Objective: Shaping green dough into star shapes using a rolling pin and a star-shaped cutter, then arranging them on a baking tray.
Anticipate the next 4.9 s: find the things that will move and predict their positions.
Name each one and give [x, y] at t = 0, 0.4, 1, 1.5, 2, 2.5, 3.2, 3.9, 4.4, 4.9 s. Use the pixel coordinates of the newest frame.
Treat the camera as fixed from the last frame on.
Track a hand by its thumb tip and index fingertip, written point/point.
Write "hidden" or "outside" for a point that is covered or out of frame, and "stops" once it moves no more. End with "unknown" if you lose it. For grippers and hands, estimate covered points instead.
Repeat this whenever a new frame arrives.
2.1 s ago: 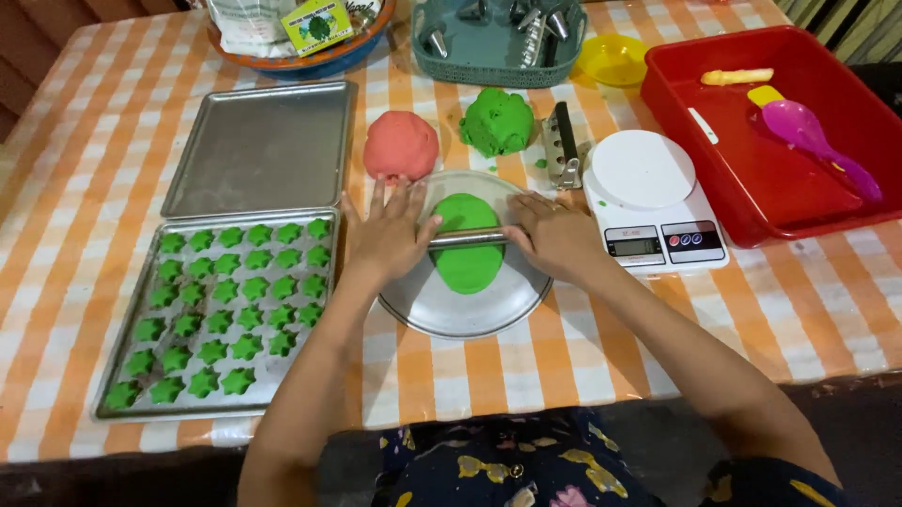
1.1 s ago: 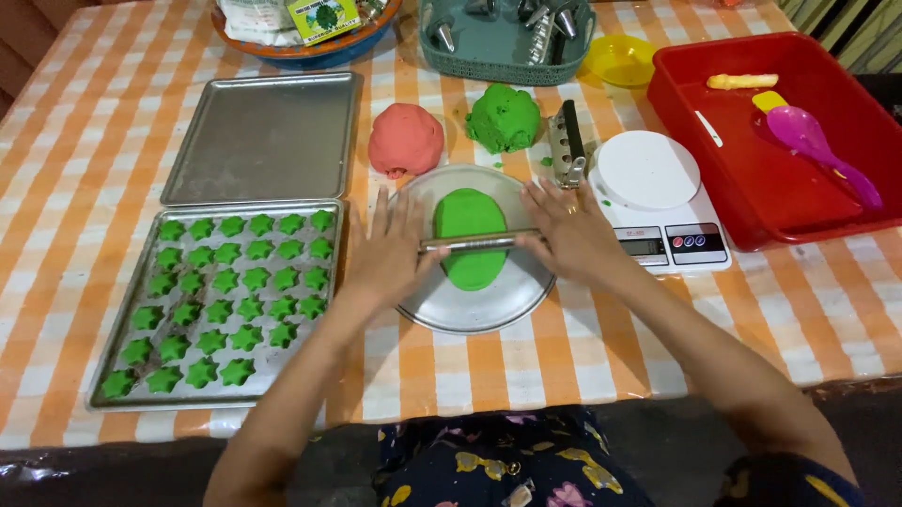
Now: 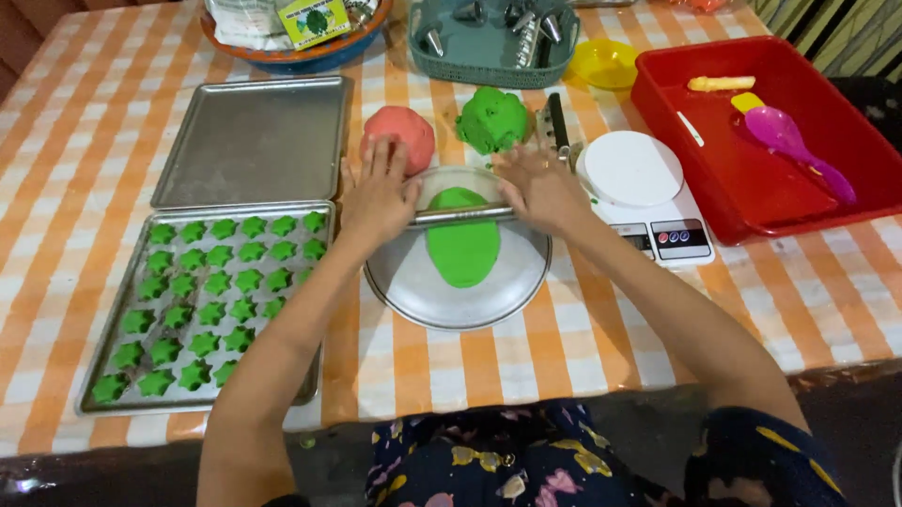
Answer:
steel rolling pin: [462, 214] [470, 249] [749, 78] [719, 146] [700, 156] stops
metal star cutter with black handle: [554, 132] [554, 132] [554, 132] [554, 132] [554, 132] [547, 113] [466, 228] [464, 227] [466, 235] [465, 244]
left hand: [422, 182]/[409, 151] [437, 274]/[423, 224] [400, 365]/[393, 322] [457, 353]/[451, 301] [455, 351]/[449, 302] [453, 349]/[449, 300] [457, 347]/[452, 299] [432, 310]/[444, 259] [507, 162]/[527, 150] [486, 188]/[519, 173]
right hand: [497, 186]/[502, 171] [523, 257]/[515, 233] [722, 152]/[741, 149] [729, 174]/[731, 190] [642, 114]/[641, 124] [555, 97]/[553, 98] [461, 211]/[476, 209] [466, 201]/[483, 207] [488, 250]/[480, 247] [485, 255]/[478, 251]

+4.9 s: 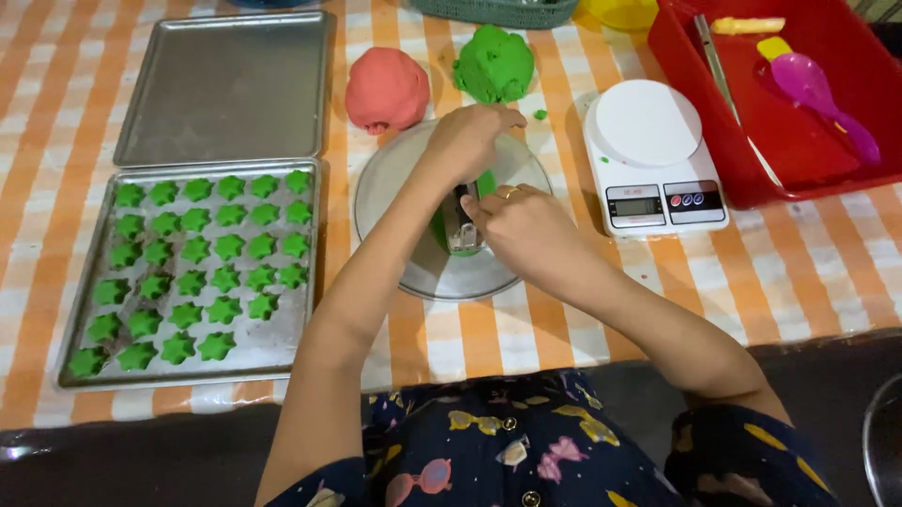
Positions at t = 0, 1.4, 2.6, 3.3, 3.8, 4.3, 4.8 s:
small green dough scrap: hidden [500, 196] [518, 53] [532, 115] stops
left hand: [486, 139]/[523, 122] [488, 139]/[541, 99] [479, 131]/[541, 81] [481, 138]/[515, 123] [487, 131]/[519, 119] [471, 123]/[499, 149] [417, 148]/[427, 141]
right hand: [486, 215]/[478, 211] [500, 205]/[494, 188] [517, 52]/[510, 54] [539, 81]/[543, 102] [461, 233]/[446, 207] stops

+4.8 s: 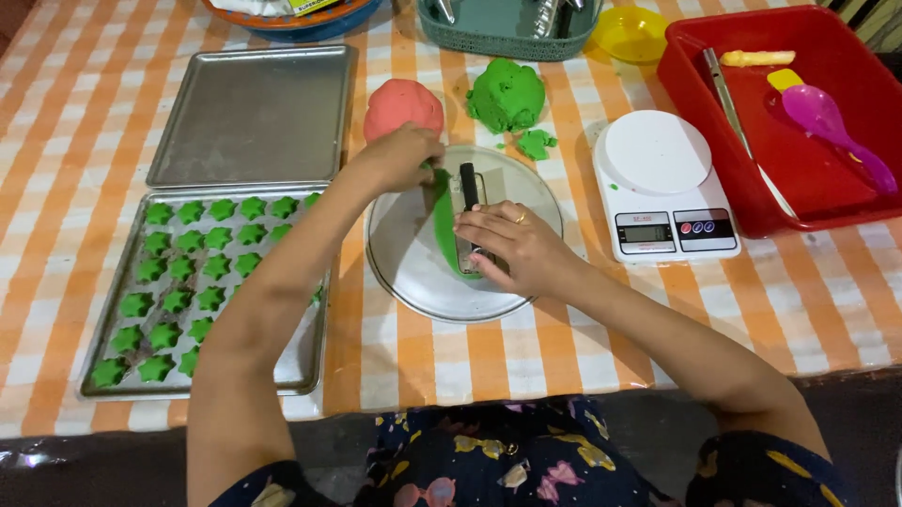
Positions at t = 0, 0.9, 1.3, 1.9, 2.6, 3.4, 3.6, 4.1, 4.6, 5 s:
long green dough scrap: [434, 172] [433, 196] [429, 211] [417, 275] [492, 345] [548, 142] stops
left hand: [428, 175]/[437, 168] [441, 213]/[438, 189] [435, 219]/[439, 200] [423, 270]/[445, 270] [497, 351]/[498, 350] [540, 149]/[549, 130] [510, 157]/[533, 138] [506, 154]/[526, 150] stops
right hand: [466, 257]/[453, 234] [463, 255]/[451, 231] [463, 257]/[452, 234] [464, 257]/[453, 237] [465, 258]/[454, 237] [497, 226]/[481, 219] [506, 248]/[502, 234] [498, 265]/[497, 246] [497, 252]/[493, 239] [501, 238]/[493, 227]

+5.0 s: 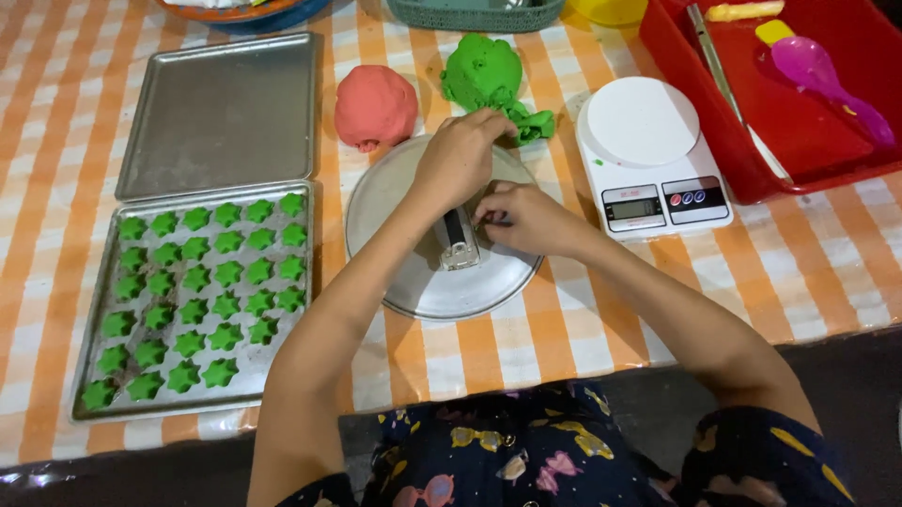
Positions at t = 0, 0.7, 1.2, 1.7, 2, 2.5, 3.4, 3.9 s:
metal star cutter with black handle: [452, 220] [447, 217] [447, 221] [444, 168] [467, 140] [539, 133] [547, 136] [542, 143]
left hand: [486, 142]/[512, 134] [440, 217]/[468, 203] [479, 312]/[423, 250] [476, 311]/[425, 250] [472, 309]/[424, 248] [418, 207]/[429, 178] [433, 179]/[458, 167] [438, 187]/[451, 175]
right hand: [486, 228]/[476, 217] [523, 167]/[495, 151] [456, 205]/[406, 189] [439, 154]/[423, 158] [490, 117]/[459, 90] [542, 117]/[536, 93] [559, 95]/[550, 78] [537, 103]/[521, 89]

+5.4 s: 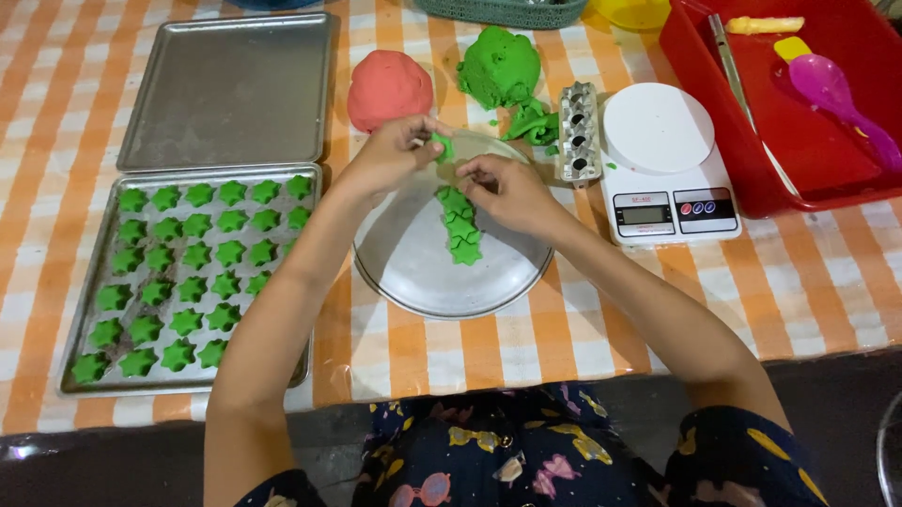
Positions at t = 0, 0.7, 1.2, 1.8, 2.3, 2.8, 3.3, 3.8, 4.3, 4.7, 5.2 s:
green dough star: [441, 146] [454, 168] [463, 213] [460, 218] [462, 230] [461, 228] [462, 212] [466, 219] [464, 224] [464, 220] [475, 215]
left hand: [441, 147]/[449, 135] [460, 174]/[460, 151] [466, 216]/[460, 191] [472, 223]/[460, 200] [479, 235]/[462, 194] [477, 237]/[464, 199] [460, 220]/[465, 205] [468, 220]/[477, 210] [476, 228]/[478, 226] [475, 228]/[479, 223] [473, 225]/[473, 206]
right hand: [467, 185]/[456, 176] [466, 173]/[461, 166] [479, 220]/[477, 212] [494, 204]/[488, 203] [484, 234]/[472, 228] [482, 232]/[475, 229] [486, 211]/[477, 202] [484, 219]/[475, 215] [482, 226]/[472, 224] [481, 228]/[474, 222] [483, 227]/[475, 195]

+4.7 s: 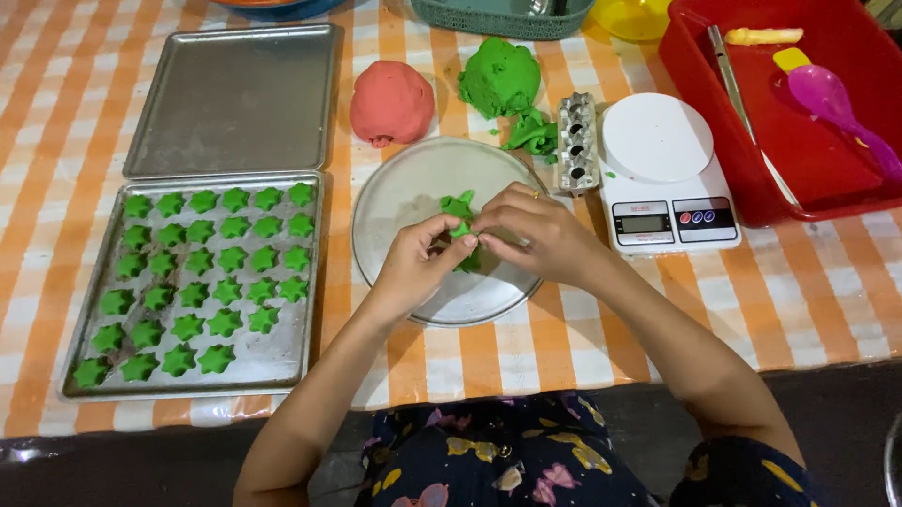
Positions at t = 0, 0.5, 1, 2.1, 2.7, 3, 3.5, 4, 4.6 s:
green dough star: [462, 230] [473, 224] [296, 275] hidden hidden hidden hidden hidden hidden
left hand: [474, 237]/[478, 232] [472, 234]/[473, 215] [297, 296]/[288, 271] [351, 269]/[355, 256] [436, 207]/[447, 199] [441, 205]/[445, 194] [474, 190]/[474, 174] [463, 196]/[470, 179] [461, 207]/[473, 181]
right hand: [480, 237]/[473, 231] [482, 235]/[474, 204] [497, 208]/[486, 188] [515, 207]/[491, 186] [494, 205]/[473, 193] [488, 203]/[476, 192] [491, 192]/[481, 188] [488, 198]/[484, 187] [485, 204]/[482, 188]

